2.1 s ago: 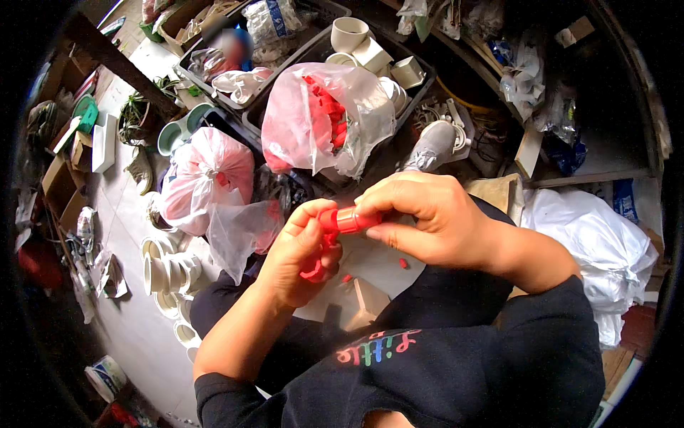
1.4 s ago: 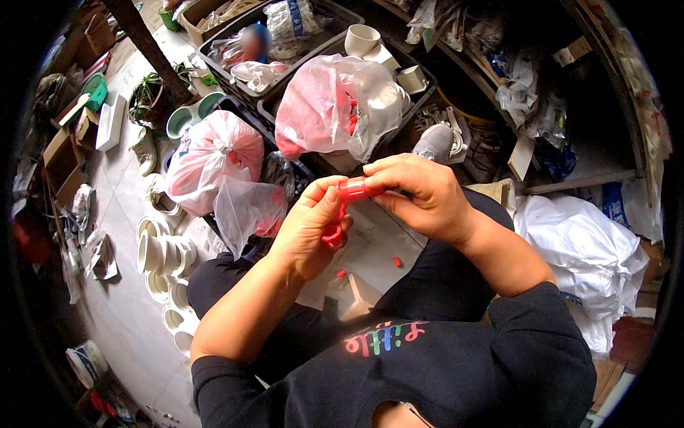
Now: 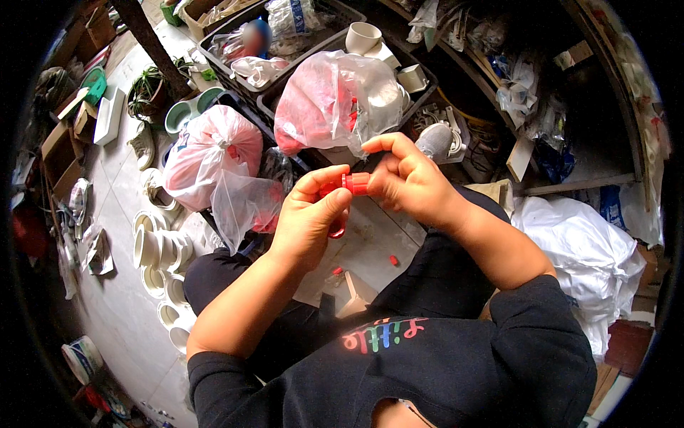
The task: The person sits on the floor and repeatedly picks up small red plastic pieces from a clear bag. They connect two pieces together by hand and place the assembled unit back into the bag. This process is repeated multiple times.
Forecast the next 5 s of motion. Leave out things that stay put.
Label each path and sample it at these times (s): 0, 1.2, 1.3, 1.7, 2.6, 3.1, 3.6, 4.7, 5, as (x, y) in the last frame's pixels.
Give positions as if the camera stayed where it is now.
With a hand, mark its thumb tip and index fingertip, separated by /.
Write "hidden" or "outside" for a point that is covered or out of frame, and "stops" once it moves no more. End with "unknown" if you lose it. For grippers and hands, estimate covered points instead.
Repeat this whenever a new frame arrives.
red threaded plastic fitting: (339, 185) (342, 187) (342, 186) (340, 187) (339, 187) (338, 187) (342, 188) (293, 156) (280, 156)
left hand: (346, 191)/(345, 169) (347, 191)/(347, 171) (347, 190)/(347, 172) (346, 191)/(347, 173) (344, 189)/(345, 173) (342, 188)/(344, 173) (346, 187)/(343, 175) (287, 126)/(278, 133) (261, 126)/(276, 123)
right hand: (367, 189)/(367, 154) (365, 200)/(368, 163) (361, 202)/(366, 162) (364, 192)/(367, 156) (362, 193)/(363, 154) (363, 204)/(373, 188) (372, 202)/(385, 196) (324, 80)/(315, 75) (311, 115)/(304, 113)

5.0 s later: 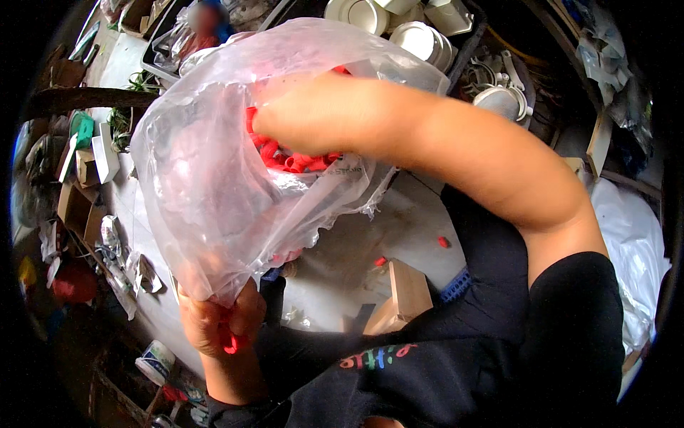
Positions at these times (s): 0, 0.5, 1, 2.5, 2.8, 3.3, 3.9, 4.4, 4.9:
clear plastic bag of red fittings: (283, 155) (277, 148) (246, 145) (274, 127) (283, 122) (281, 135) (305, 114) stops
red threaded plastic fitting: (233, 340) (225, 351) (216, 349) (222, 347) (224, 333) (216, 339) (236, 291) (282, 345) (326, 385)
red plastic pipe coupling: hidden hidden hidden hidden hidden hidden (345, 287) (304, 402) (346, 399)
left hand: (190, 290)/(210, 257) (185, 290)/(219, 260) (190, 302)/(200, 292) (178, 270)/(215, 286) (188, 270)/(238, 252) (186, 284)/(206, 272) (196, 249)/(217, 255) (262, 332)/(305, 343) (341, 393)/(341, 375)
right hand: (292, 132)/(282, 128) (279, 105)/(275, 97) (308, 140)/(299, 140) (277, 125)/(252, 106) (298, 137)/(283, 122) (297, 136)/(277, 118) (370, 303)/(315, 255) (316, 405)/(301, 401) (358, 400)/(350, 400)

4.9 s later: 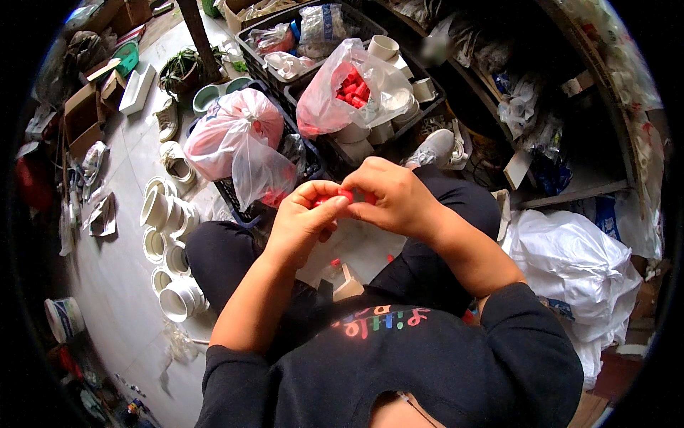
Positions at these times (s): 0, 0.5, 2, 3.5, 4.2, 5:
red plastic pipe coupling: (346, 197) (365, 196) (359, 188) (363, 186) stops
right hand: (352, 208)/(353, 186) (364, 211)/(357, 185) (369, 197)/(364, 181) (363, 188)/(359, 167) (363, 183)/(353, 168) (359, 191)/(356, 166)

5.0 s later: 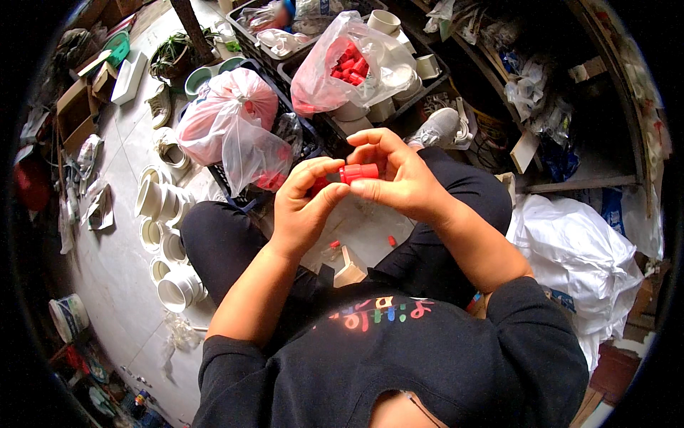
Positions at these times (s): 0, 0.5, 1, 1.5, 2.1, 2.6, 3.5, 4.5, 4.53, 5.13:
clear plastic bag of red fittings: (346, 66) (346, 66) (346, 66) (346, 66) (346, 66) (337, 76) (336, 64) stops
red plastic pipe coupling: (361, 172) (351, 175) (356, 175) (357, 179) (383, 95) hidden hidden hidden hidden hidden
left hand: (344, 191)/(337, 169) (343, 191)/(336, 168) (343, 191)/(336, 169) (342, 196)/(335, 173) (361, 149)/(365, 104) (334, 123)/(336, 108) (337, 105)/(345, 90) (338, 112)/(347, 98) (337, 114)/(347, 100) (340, 119)/(348, 108)
right hand: (354, 176)/(350, 148) (349, 179)/(346, 155) (353, 180)/(348, 149) (356, 192)/(357, 178) (377, 101)/(381, 97) (326, 59)/(323, 57) (351, 36)/(342, 36) (327, 49)/(326, 51) (327, 51)/(326, 51) (327, 79)/(322, 81)

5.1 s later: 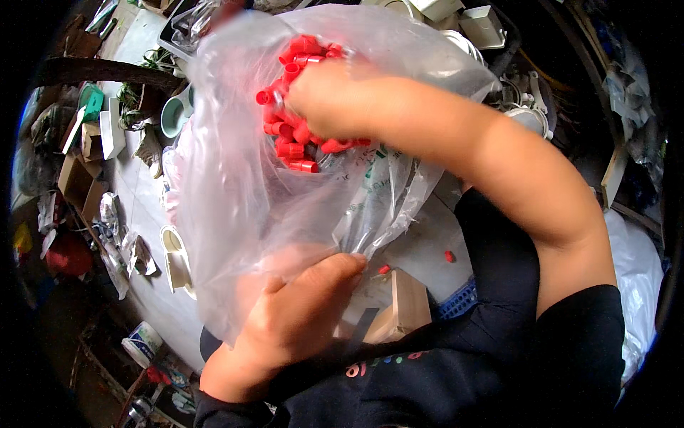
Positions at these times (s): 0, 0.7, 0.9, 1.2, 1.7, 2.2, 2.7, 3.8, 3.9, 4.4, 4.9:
clear plastic bag of red fittings: (310, 139) (316, 150) (312, 141) (306, 142) (310, 142) (289, 148) (294, 135) (320, 136) (313, 142) (301, 111) (279, 122)
left hand: (347, 274)/(357, 261) (334, 267)/(348, 261) (334, 268)/(347, 260) (345, 269)/(353, 254) (340, 277)/(344, 260) (350, 270)/(355, 254) (349, 273)/(361, 266) (331, 285)/(347, 278) (329, 289)/(340, 282) (335, 283)/(350, 277) (316, 283)/(317, 277)
right hand: (318, 113)/(314, 114) (335, 141)/(333, 138) (367, 106)/(364, 107) (335, 110)/(326, 110) (308, 73)/(291, 75) (360, 115)/(355, 112) (299, 156)/(295, 153) (307, 134)/(297, 130) (309, 122)/(300, 120) (318, 173)/(308, 168) unknown

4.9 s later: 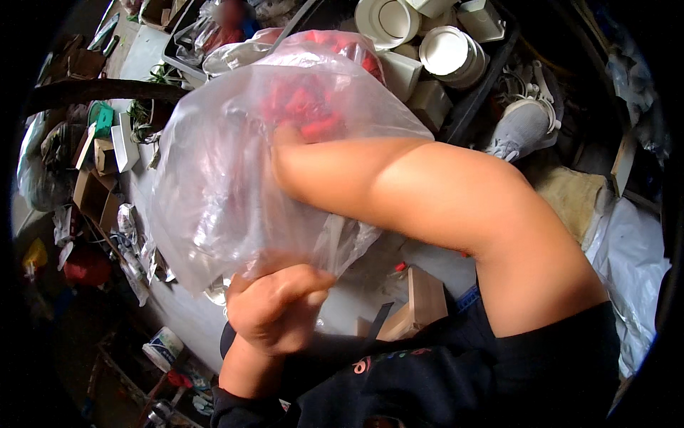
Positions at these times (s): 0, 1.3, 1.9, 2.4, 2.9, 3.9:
clear plastic bag of red fittings: (278, 139) (266, 167) (259, 164) (288, 135) (309, 152) (309, 155)
left hand: (323, 284)/(323, 278) (329, 268)/(332, 266) (319, 260)/(319, 256) (318, 267)/(323, 262) (317, 262)/(321, 259) (336, 337)/(366, 313)

